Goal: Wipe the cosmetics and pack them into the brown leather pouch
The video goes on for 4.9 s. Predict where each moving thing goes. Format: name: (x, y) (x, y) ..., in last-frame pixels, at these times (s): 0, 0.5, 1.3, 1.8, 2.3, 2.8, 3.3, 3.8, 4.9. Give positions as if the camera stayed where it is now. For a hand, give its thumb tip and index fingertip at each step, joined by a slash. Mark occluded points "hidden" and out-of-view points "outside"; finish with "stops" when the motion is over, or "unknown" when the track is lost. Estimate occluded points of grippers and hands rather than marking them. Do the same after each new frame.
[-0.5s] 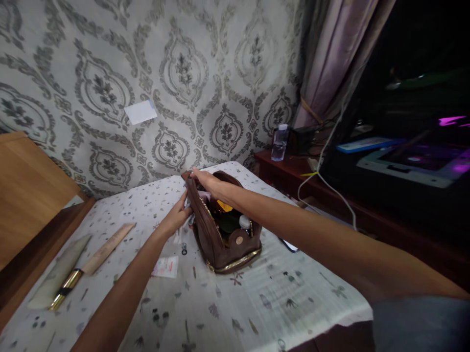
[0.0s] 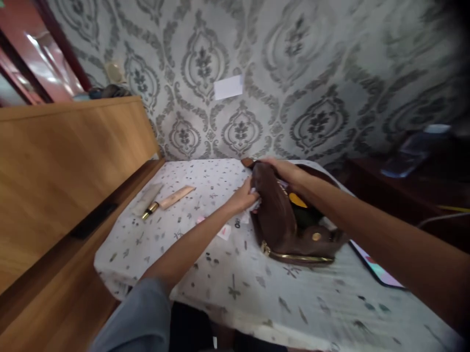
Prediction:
white wipe: (255, 202) (240, 218) (199, 260) (194, 278) (220, 284) (248, 291) (241, 293) (296, 316) hidden
gold and black cosmetic tube: (150, 210) (170, 220) (210, 239) (216, 245) (228, 268) (264, 269) (258, 273) (267, 265) (461, 306)
left hand: (260, 194)/(256, 177) (157, 206)/(157, 194) (207, 219)/(210, 235) (222, 225)/(224, 254) unknown
right hand: (264, 157)/(256, 173) (272, 158)/(267, 165) (206, 254)/(204, 251) (223, 268)/(210, 278) (243, 261)/(230, 290) (280, 288)/(278, 263) (297, 308)/(295, 285) (313, 298)/(308, 276) outside

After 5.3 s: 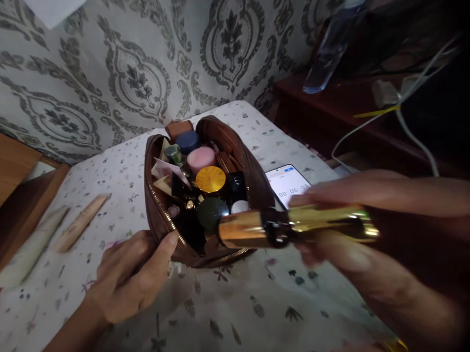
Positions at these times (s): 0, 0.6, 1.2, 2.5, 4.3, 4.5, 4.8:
white wipe: hidden (168, 272) (168, 276) (109, 257) outside (34, 347) (14, 341)
gold and black cosmetic tube: (264, 252) (178, 215) hidden hidden hidden hidden hidden
small pink and white tube: (121, 253) (121, 253) (121, 253) (121, 253) (118, 322) (124, 328) (107, 326)
left hand: (153, 247)/(173, 233) (159, 250)/(171, 235) (159, 251)/(172, 232) (112, 238)/(118, 225) outside/(68, 287) (3, 351)/(65, 301) outside/(33, 309)

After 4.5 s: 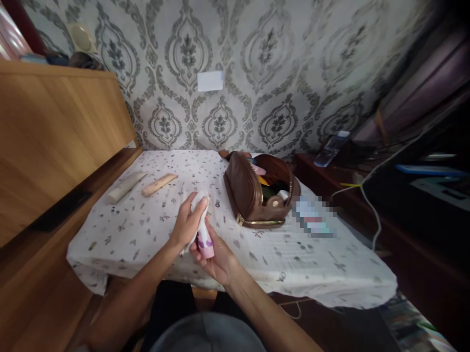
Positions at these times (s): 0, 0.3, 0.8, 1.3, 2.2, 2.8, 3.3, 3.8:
white wipe: (198, 208) (188, 204) (205, 220) (237, 237) (258, 187) (254, 189) (262, 172) (262, 178)
small pink and white tube: (205, 238) (201, 230) (215, 212) (251, 208) (309, 185) (285, 185) (276, 192) (271, 191)
left hand: (207, 197)/(206, 199) (192, 189)/(195, 196) (208, 213)/(208, 199) (249, 229)/(247, 220) (261, 186)/(261, 179) (254, 188)/(262, 178) (260, 171)/(271, 171) (256, 172)/(259, 183)
right hand: (202, 215)/(194, 234) (200, 220)/(196, 217) (215, 204)/(210, 204) (258, 205)/(255, 206) (323, 188)/(313, 175) (285, 178)/(298, 181) (282, 185)/(284, 193) (274, 188)/(279, 187)

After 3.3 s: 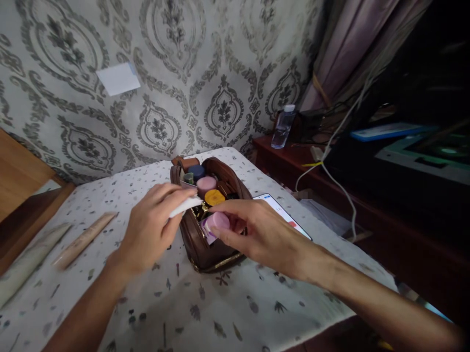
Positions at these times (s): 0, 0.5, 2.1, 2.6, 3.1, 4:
white wipe: (185, 205) (192, 210) (175, 211) (180, 209) (144, 241) (63, 314)
slim peach tube: (84, 241) (84, 241) (84, 241) (84, 241) (95, 230) (125, 251)
left hand: (181, 206)/(199, 198) (180, 205)/(190, 219) (177, 215)/(174, 190) (177, 218)/(177, 193) (74, 250)/(81, 230) (66, 272)/(77, 291)
right hand: (213, 222)/(219, 233) (208, 224)/(213, 224) unknown

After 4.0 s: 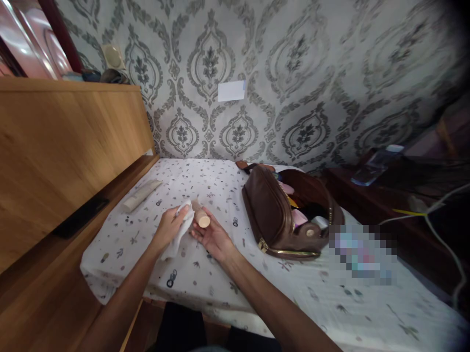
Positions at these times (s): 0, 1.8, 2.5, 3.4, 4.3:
white wipe: (181, 230) (214, 218) (188, 188) hidden (208, 211)
slim peach tube: (201, 214) hidden (207, 212) (206, 211) (194, 199)
large cream tube: (141, 196) (200, 215) (196, 224) (196, 223) (207, 220)
left hand: (189, 206)/(185, 221) (207, 220)/(217, 210) (182, 190)/(187, 181) unknown
right hand: (203, 213)/(203, 208) (205, 211)/(200, 207) (195, 217)/(190, 215) (200, 214)/(188, 217) (209, 209)/(203, 205)

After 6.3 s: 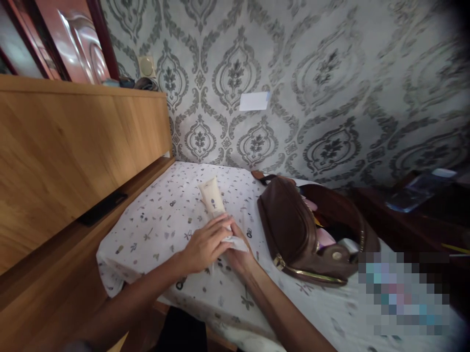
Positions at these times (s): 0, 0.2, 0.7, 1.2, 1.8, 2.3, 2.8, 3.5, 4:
white wipe: (235, 242) (219, 206) (209, 189) (241, 242) (217, 202) (222, 210) (238, 248) (222, 217) (225, 236)
slim peach tube: hidden hidden (225, 220) (211, 205) hidden hidden hidden hidden (220, 214)
large cream tube: (214, 203) (219, 229) (216, 222) (221, 208) (224, 225) (224, 225) (224, 246) (225, 278) (231, 350)
left hand: (229, 240)/(235, 237) (214, 203)/(217, 202) (203, 190)/(207, 186) (232, 242)/(242, 236) (213, 203)/(218, 197) (214, 208)/(221, 202) (230, 249)/(242, 246) (216, 218)/(221, 214) (221, 238)/(225, 235)

